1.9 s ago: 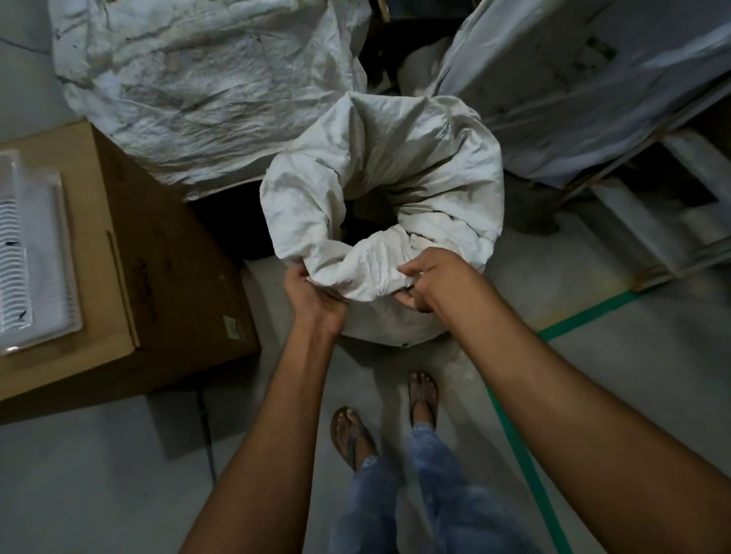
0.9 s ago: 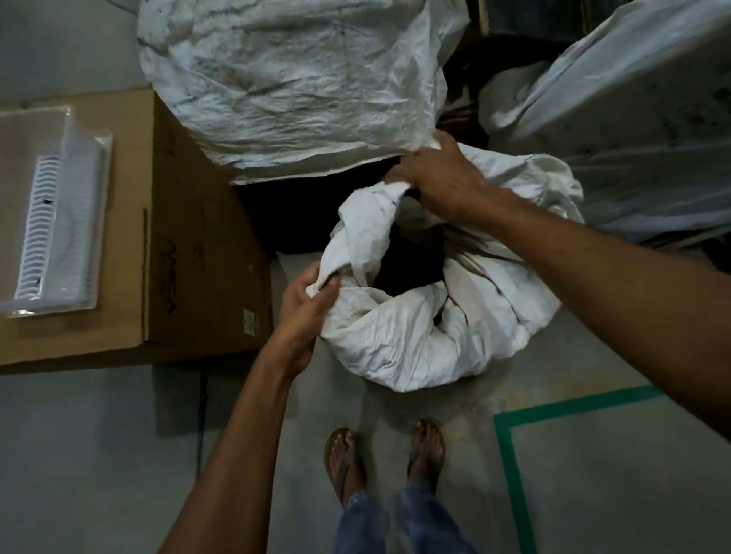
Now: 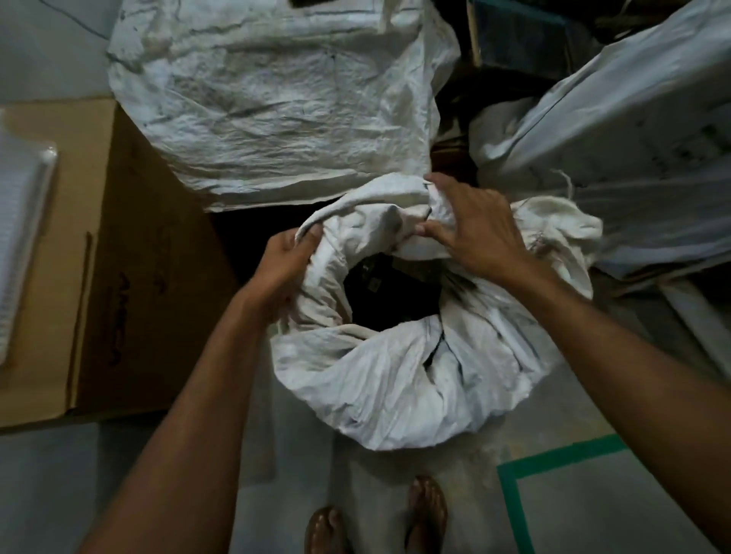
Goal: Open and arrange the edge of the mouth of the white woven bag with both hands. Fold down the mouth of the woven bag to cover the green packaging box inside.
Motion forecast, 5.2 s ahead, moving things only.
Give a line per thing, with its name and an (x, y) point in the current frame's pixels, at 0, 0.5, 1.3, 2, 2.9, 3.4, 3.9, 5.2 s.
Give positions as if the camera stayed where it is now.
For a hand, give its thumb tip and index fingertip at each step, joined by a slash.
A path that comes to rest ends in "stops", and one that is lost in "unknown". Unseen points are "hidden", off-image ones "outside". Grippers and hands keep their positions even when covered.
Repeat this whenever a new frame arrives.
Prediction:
white woven sack with rolled rim: (423, 314) (420, 313) (395, 314) (417, 287) (436, 281) (436, 282) (424, 288) (446, 344)
left hand: (319, 225)/(325, 245) (400, 206)/(386, 186) (315, 179)/(311, 190) (447, 142)/(440, 143) (500, 174)/(522, 128) (498, 117)/(488, 102) (511, 169)/(497, 155) (518, 389)/(513, 317)
right hand: (419, 226)/(429, 190) (419, 164)/(444, 167) (479, 237)/(494, 243) (530, 144)/(554, 145) (536, 181)/(540, 185) (505, 209)/(530, 202) (569, 203)/(553, 204) (548, 320)/(556, 297)

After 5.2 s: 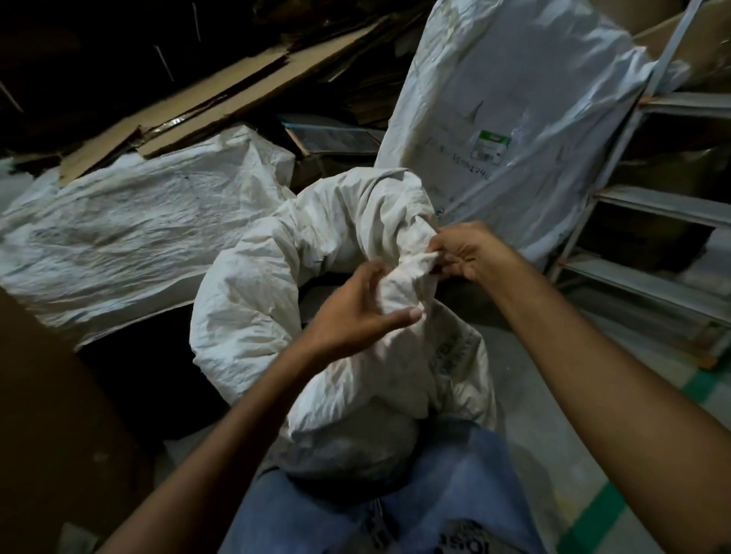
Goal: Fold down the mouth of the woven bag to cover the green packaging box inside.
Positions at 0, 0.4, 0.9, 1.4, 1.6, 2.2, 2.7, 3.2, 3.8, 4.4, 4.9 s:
white woven sack with rolled rim: (343, 331) (347, 340) (334, 337) (328, 338) (323, 342) (332, 338) (311, 338) (325, 319) (318, 313) (310, 303) (329, 312)
left hand: (420, 317)/(383, 259) (358, 360)/(348, 312) (331, 407)/(327, 325) (299, 422)/(294, 398) (270, 302)/(251, 290) (204, 311)/(212, 308) (156, 298)/(151, 278) (224, 242)/(222, 237) (251, 219)/(248, 196) (286, 189)/(282, 195) (340, 213)/(341, 184)
right hand: (427, 259)/(427, 243) (416, 262)/(413, 227) (405, 319)/(389, 311) (360, 365)/(341, 352) (342, 379)/(349, 384) (302, 306)/(286, 274) (241, 227)/(257, 221) (290, 242)/(285, 208) (325, 195)/(335, 208) (360, 252)/(362, 225) (429, 237)/(403, 228)

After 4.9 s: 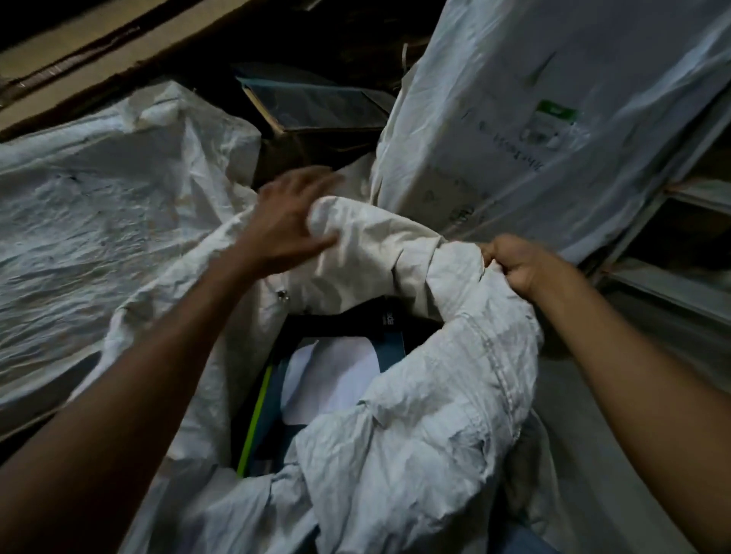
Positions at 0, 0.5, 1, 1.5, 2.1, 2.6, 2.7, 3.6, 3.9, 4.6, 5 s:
white woven sack with rolled rim: (337, 400) (327, 376) (344, 405) (410, 523) outside outside outside outside outside (329, 497) (324, 442)
left hand: (348, 242)/(346, 190) (402, 210)/(393, 214) (429, 276)/(406, 271) outside outside/(279, 549) (191, 541)/(147, 451) (177, 513)/(137, 443) outside/(116, 542) outside/(111, 522) (101, 414)/(60, 353) (138, 354)/(133, 324)
right hand: (484, 273)/(450, 265) (418, 341)/(449, 284) (528, 350)/(508, 321) (467, 517)/(459, 501) outside outside outside outside (185, 541)/(107, 478) (137, 319)/(153, 317) (224, 300)/(225, 261)

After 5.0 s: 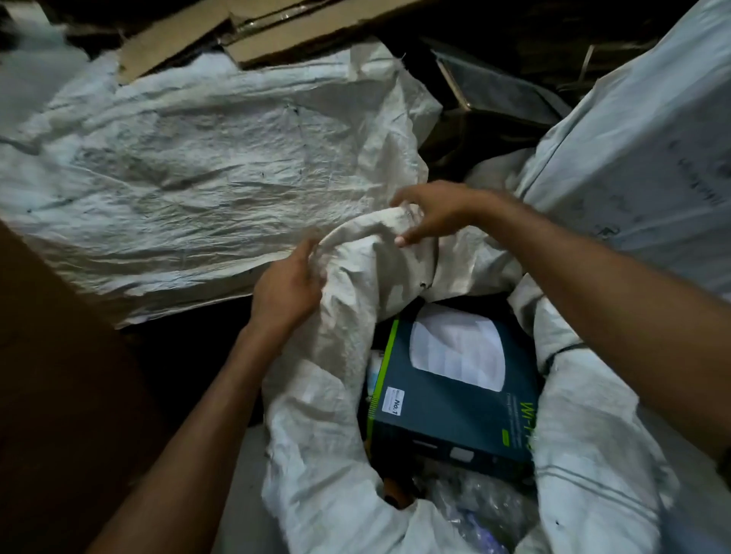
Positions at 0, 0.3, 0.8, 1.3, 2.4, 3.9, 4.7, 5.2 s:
white woven sack with rolled rim: (457, 394) (445, 374) (455, 363) (448, 352) (436, 362) (494, 480) (502, 528) (502, 532)
left hand: (321, 269)/(320, 244) (309, 236)/(312, 228) (362, 204)/(353, 227) (436, 243)/(448, 193) (501, 249)/(489, 252) outside/(652, 550) outside (402, 447)/(303, 408)
right hand: (397, 245)/(398, 212) (383, 212)/(396, 220) (446, 228)/(453, 227) (476, 191)/(488, 206) (539, 308)/(570, 268) (664, 437)/(645, 432) outside/(544, 500) outside

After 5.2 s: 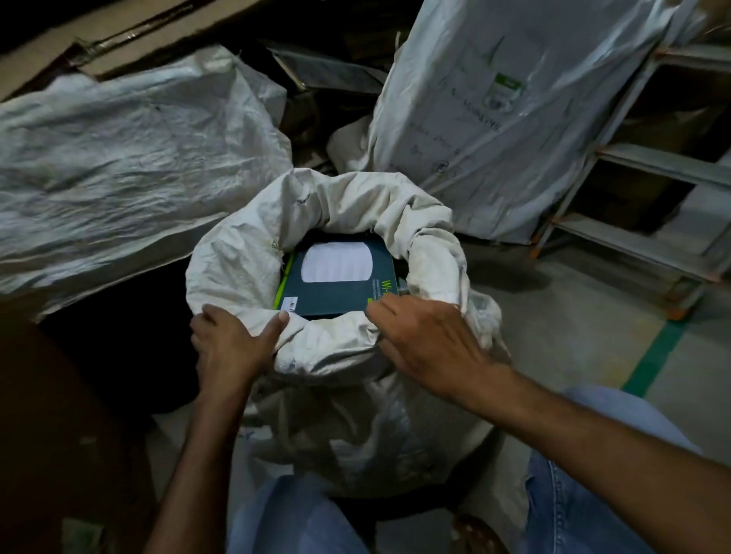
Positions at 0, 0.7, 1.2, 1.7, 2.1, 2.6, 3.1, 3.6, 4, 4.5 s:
white woven sack with rolled rim: (348, 331) (345, 328) (347, 318) (337, 305) (339, 293) (349, 288) (349, 278) (359, 291) (336, 290) (354, 294)
left hand: (284, 313)/(208, 314) (224, 304)/(223, 291) (189, 273)/(211, 283) (213, 295)/(225, 287) (260, 226)/(252, 216) (262, 202)/(259, 200) (335, 206)/(330, 171) (349, 185)/(343, 180) (403, 197)/(406, 186) (436, 282)/(416, 294)
right hand: (385, 328)/(387, 330) (250, 277)/(282, 285) (227, 283)/(220, 266) (239, 228)/(252, 226) (245, 195)/(256, 183) (315, 196)/(312, 192) (367, 228)/(367, 179) (401, 202)/(398, 205) (388, 245)/(428, 224) (473, 236)/(472, 235)

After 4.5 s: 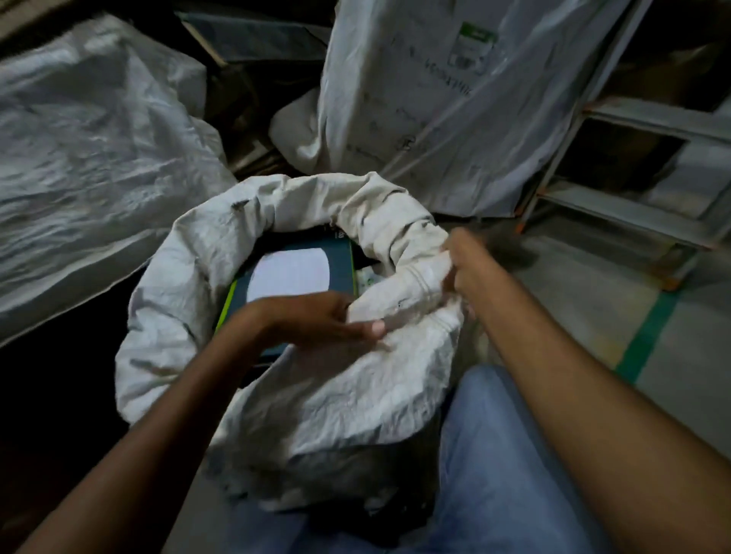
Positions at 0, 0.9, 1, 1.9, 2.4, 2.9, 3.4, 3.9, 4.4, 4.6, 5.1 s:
white woven sack with rolled rim: (297, 337) (302, 401) (300, 396) (297, 392) (310, 371) (298, 380) (290, 381) (288, 398) (284, 411) (303, 396) (286, 404)
left hand: (389, 328)/(372, 331) (308, 464)/(305, 420) (300, 471)/(293, 389) (319, 506)/(335, 423) (357, 503)/(354, 435) (386, 510)/(401, 371) (351, 415)/(358, 389) (271, 495)/(283, 404) (190, 513)/(204, 487) (171, 395)/(135, 386) (100, 431)/(128, 404)
right hand: (440, 242)/(438, 242) (411, 436)/(408, 419) (382, 434)/(367, 387) (398, 437)/(402, 422) (408, 309)/(426, 296) (435, 294)/(431, 293) (411, 328)/(379, 258) (409, 400)/(402, 378) (280, 465)/(297, 399) (267, 534)/(229, 459) (238, 547)/(187, 505)

